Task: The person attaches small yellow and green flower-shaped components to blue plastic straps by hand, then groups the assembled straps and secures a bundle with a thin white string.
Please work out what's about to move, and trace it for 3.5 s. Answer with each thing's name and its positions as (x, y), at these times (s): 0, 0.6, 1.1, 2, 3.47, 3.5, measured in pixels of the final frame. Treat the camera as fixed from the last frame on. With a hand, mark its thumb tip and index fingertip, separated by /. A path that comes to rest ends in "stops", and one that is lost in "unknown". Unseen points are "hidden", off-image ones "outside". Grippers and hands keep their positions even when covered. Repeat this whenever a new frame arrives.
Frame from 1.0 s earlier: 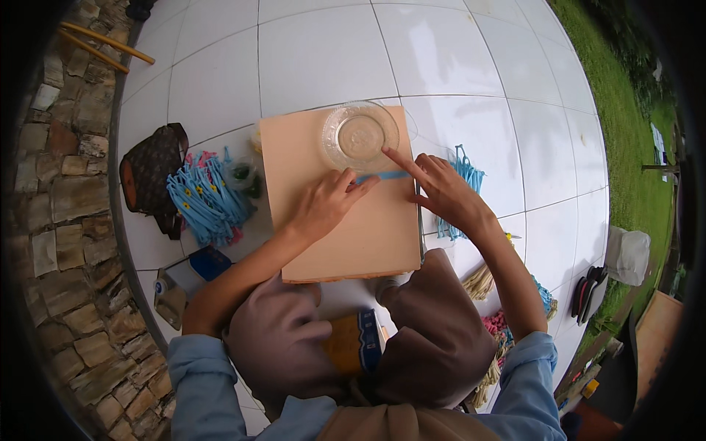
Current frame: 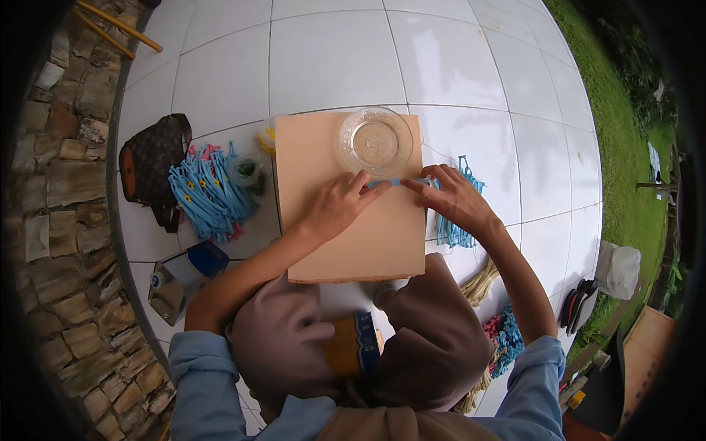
blue plastic strap: (395, 182) (396, 181) (437, 213) (435, 239) (343, 203) (345, 197)
tan cardboard sheet: (351, 198) (351, 198) (351, 198) (333, 168) (323, 195) (323, 195)
left hand: (365, 199)/(389, 183) (361, 200)/(387, 182) (372, 214)/(385, 212) (364, 247)/(363, 205) (364, 207)/(350, 170) (359, 203)/(344, 166)
right hand: (428, 202)/(406, 177) (423, 201)/(406, 180) (477, 213)/(492, 202) (478, 219)/(494, 195) unknown

